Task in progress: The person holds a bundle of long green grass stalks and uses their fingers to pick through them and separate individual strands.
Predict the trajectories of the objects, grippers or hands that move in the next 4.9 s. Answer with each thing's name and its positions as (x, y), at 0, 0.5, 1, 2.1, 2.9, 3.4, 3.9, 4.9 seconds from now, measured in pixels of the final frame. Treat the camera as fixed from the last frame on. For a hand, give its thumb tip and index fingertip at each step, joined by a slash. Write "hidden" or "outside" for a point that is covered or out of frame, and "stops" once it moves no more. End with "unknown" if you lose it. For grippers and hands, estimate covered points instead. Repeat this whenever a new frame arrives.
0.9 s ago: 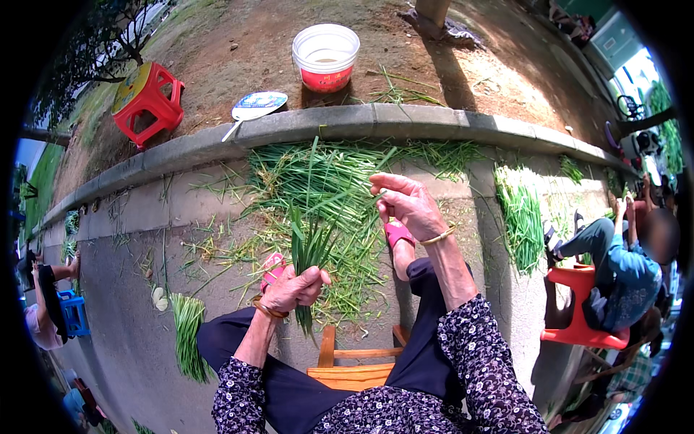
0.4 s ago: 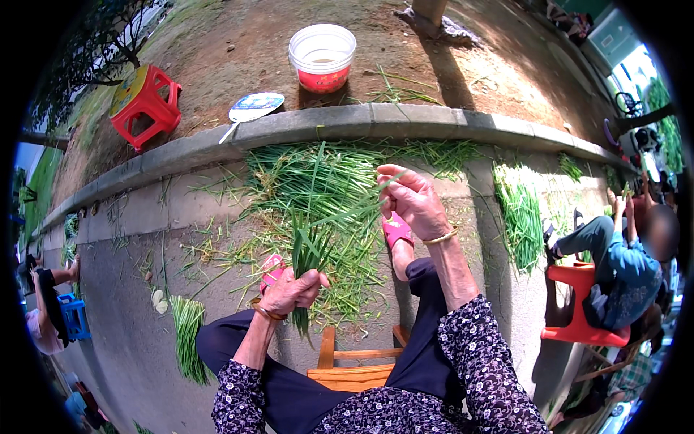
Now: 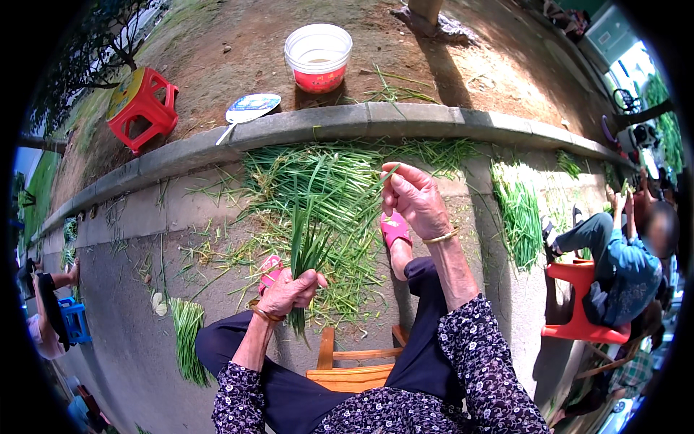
bundle of long green grass stalks: (305, 260) (307, 260) (316, 261) (308, 261) (302, 247) (313, 249) (316, 249) (309, 259)
left hand: (312, 270)/(323, 284) (316, 269)/(322, 284) (322, 273)/(332, 288) (318, 261)/(331, 279) (315, 251)/(320, 268) (314, 257)/(310, 260) (311, 260)/(308, 259) (299, 263)/(302, 250)
right hand: (397, 177)/(384, 167) (400, 176)/(389, 170) (402, 172)/(396, 170) (381, 182)/(371, 179) (378, 193)/(371, 200) (355, 236)/(348, 229) (359, 216)/(350, 213) (358, 213)/(348, 205)

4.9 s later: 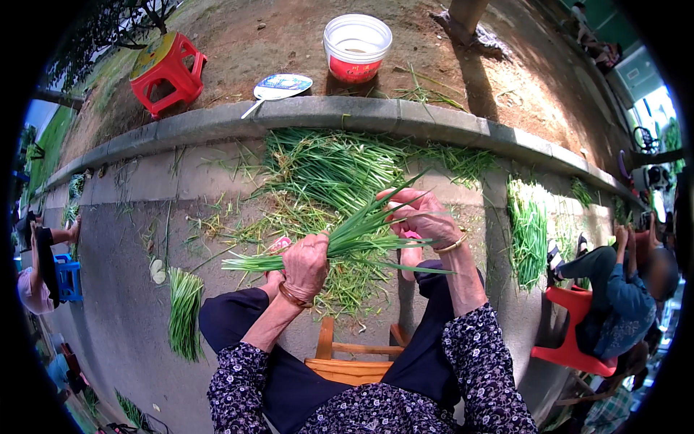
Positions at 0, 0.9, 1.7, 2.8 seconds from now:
bundle of long green grass stalks: (331, 247) (297, 247) (270, 258) (275, 240)
left hand: (318, 249)/(323, 237) (275, 205)/(290, 212) (233, 202)/(240, 212) (226, 209)/(240, 210)
right hand: (389, 208)/(379, 198) (350, 239)/(338, 250) (342, 248)/(334, 251) (383, 206)/(374, 206)

